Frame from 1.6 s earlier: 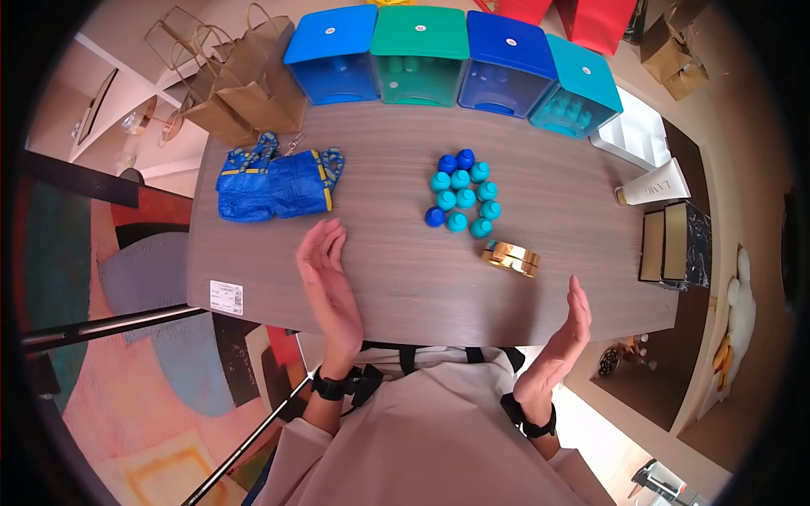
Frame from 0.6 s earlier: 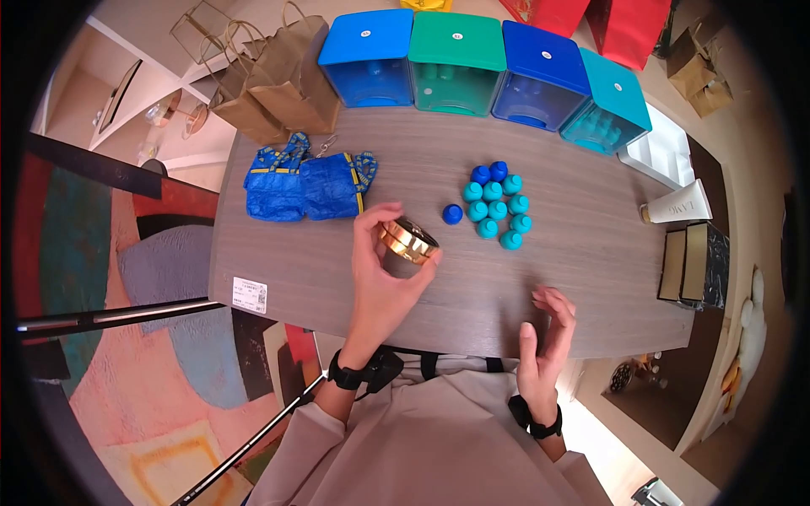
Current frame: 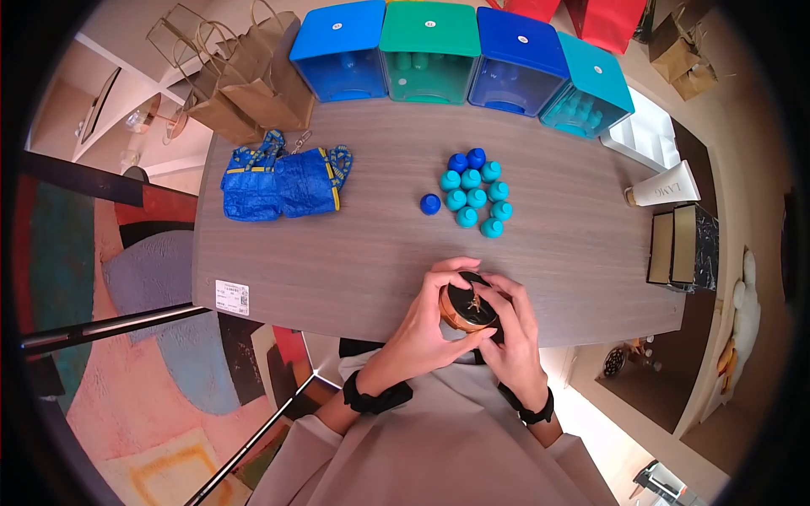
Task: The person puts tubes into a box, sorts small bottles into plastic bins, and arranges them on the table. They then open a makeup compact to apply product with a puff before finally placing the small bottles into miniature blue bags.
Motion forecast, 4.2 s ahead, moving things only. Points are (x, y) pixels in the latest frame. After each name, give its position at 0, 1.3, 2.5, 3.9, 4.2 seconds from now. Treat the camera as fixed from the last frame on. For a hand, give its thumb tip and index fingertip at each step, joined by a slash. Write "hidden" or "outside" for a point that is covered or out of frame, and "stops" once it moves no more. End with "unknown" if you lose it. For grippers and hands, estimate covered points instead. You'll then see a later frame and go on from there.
round gold and black makeup compact: (470, 304) (505, 303) (503, 286) (533, 309) (532, 308)
small dark blue bottle: (430, 204) (430, 204) (471, 196) (460, 199) (460, 199)
left hand: (487, 333)/(464, 285) (452, 267)/(410, 183) (489, 240)/(466, 141) (408, 245)/(390, 204) (407, 247)/(392, 206)
right hand: (475, 326)/(481, 287) (492, 319)/(512, 295) (509, 309)/(503, 272) (515, 318)/(555, 313) (513, 321)/(559, 305)

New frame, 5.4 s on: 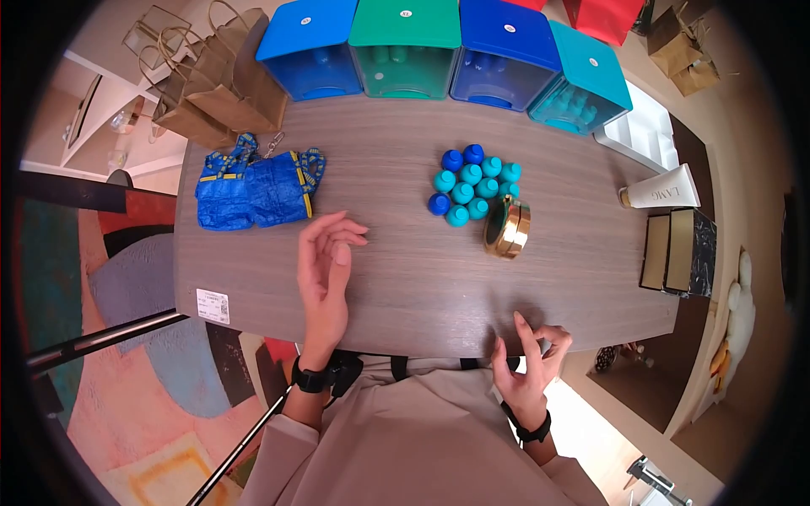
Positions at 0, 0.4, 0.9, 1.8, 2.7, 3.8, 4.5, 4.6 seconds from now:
round gold and black makeup compact: (508, 226) (508, 226) (508, 226) (483, 292) (484, 306) (482, 298) (466, 306) (463, 302)
left hand: (345, 245)/(342, 211) (342, 245)/(342, 212) (356, 246)/(348, 213) (477, 329)/(463, 258) (485, 349)/(482, 271) (502, 344)/(475, 260) (478, 344)/(461, 255) (470, 339)/(455, 255)
right hand: (498, 343)/(513, 318) (522, 328)/(533, 312) (536, 236)/(541, 172) (508, 309)/(505, 284) (499, 322)/(507, 294) (468, 332)/(514, 283) (488, 338)/(511, 300) (494, 344)/(507, 300)

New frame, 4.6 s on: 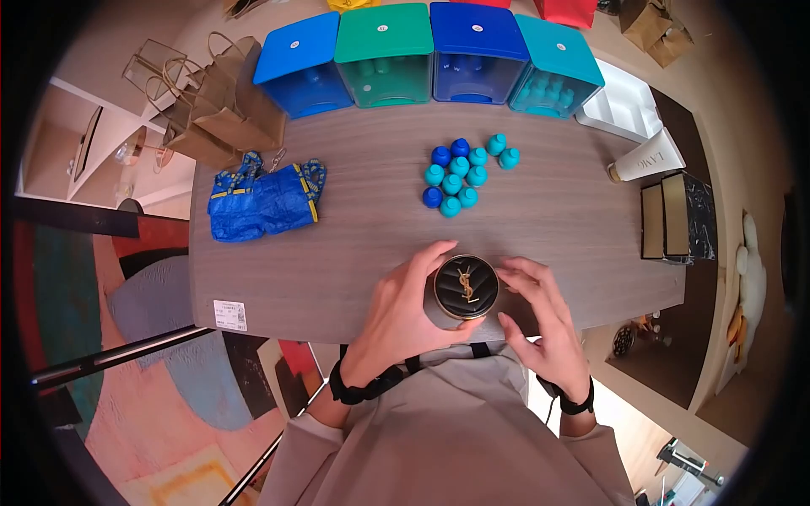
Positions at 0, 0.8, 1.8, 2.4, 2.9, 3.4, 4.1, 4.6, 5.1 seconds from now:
round gold and black makeup compact: (466, 287) (482, 272) (484, 270) (487, 274) stops
round beige and black makeup puff: hidden (482, 283) (560, 274) (524, 303) (491, 342) (492, 294) (495, 295) (564, 296) (524, 296)
left hand: (474, 320)/(450, 238) (475, 312)/(464, 226) (483, 312)/(450, 222) (492, 310)/(458, 230) (490, 318)/(464, 236) (491, 317)/(473, 258) (486, 315)/(480, 268) (490, 314)/(481, 267) (492, 315)/(476, 278)
right hand: (498, 321)/(503, 275) (496, 235)/(507, 233) (554, 279)/(563, 270) (513, 305)/(515, 295) (489, 333)/(496, 319) (502, 313)/(494, 288) (513, 303)/(508, 289) (552, 297)/(551, 288) (533, 295)/(532, 279)

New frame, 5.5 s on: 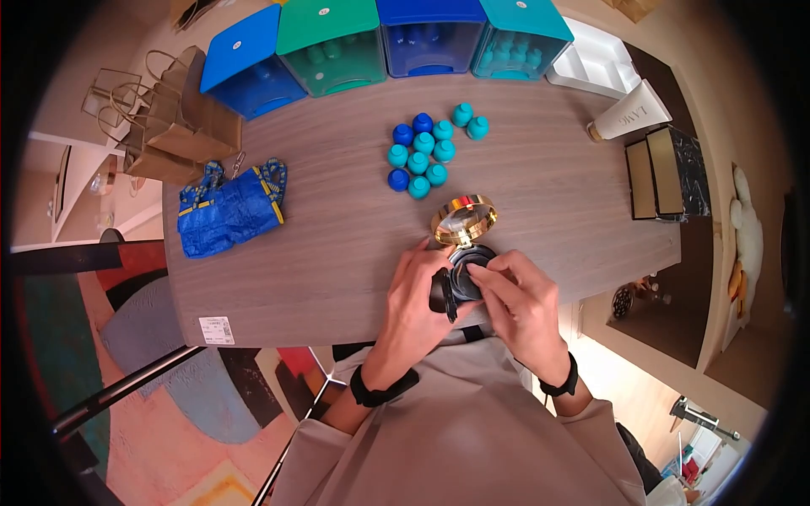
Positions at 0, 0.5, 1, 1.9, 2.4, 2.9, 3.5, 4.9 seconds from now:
round beige and black makeup puff: (475, 276) (474, 275) (485, 281) (487, 284) (484, 277) (483, 277) (477, 290) (571, 261)
right hand: (484, 291)/(476, 269) (486, 291)/(478, 274) (501, 297)/(486, 284) (501, 297)/(493, 287) (487, 286)/(484, 270) (489, 288)/(487, 273) (489, 297)/(482, 284) (562, 267)/(571, 257)

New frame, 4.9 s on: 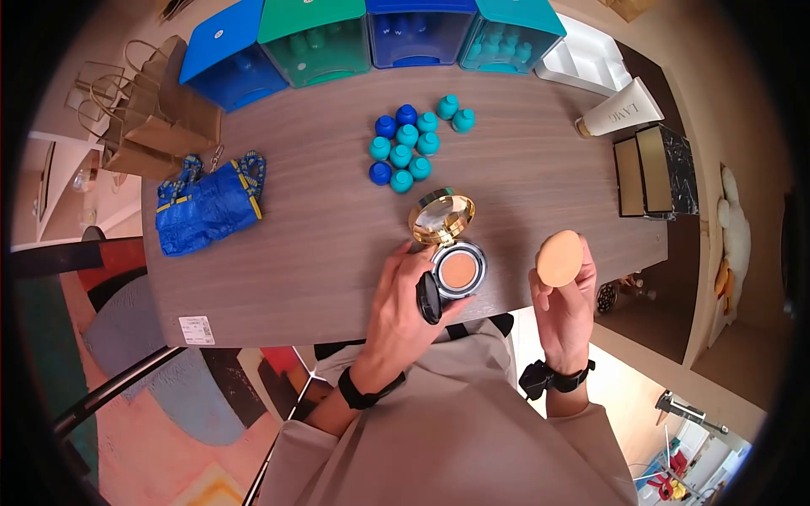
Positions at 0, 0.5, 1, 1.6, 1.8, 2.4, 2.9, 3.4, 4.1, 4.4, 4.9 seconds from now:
round beige and black makeup puff: (559, 258) (460, 275) (462, 274) (463, 275) (464, 282) (476, 280) (473, 273) (471, 273) (464, 284) (465, 282) (463, 274)
right hand: (550, 265)/(559, 254) (469, 289)/(466, 278) (477, 291)/(461, 265) (475, 285)/(463, 271) (473, 291)/(467, 281) (491, 292)/(481, 278) (485, 293)/(486, 286) (486, 291)/(479, 281) (474, 289)/(467, 277) (470, 290)/(465, 282) (471, 283)/(466, 272)

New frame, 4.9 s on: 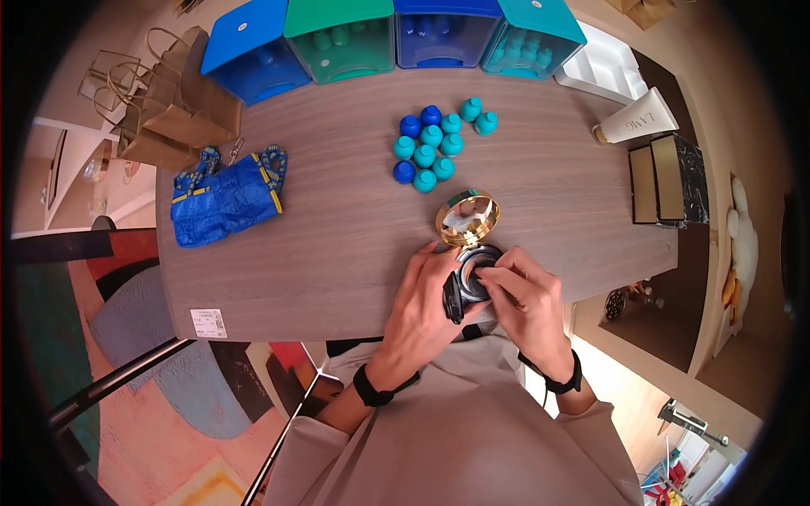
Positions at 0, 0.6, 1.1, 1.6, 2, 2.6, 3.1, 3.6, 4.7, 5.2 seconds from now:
round beige and black makeup puff: (482, 275) (488, 273) (490, 275) (482, 273) (505, 274) (483, 272) (498, 281) (478, 274) (501, 276) (480, 273)
right hand: (490, 284)/(486, 273) (496, 281)/(493, 269) (501, 289)/(493, 276) (491, 284)/(485, 269) (510, 271)/(513, 258) (497, 282)/(487, 272) (507, 297)/(505, 274) (495, 294)/(482, 278) (502, 294)/(494, 275) (492, 287)/(484, 273)

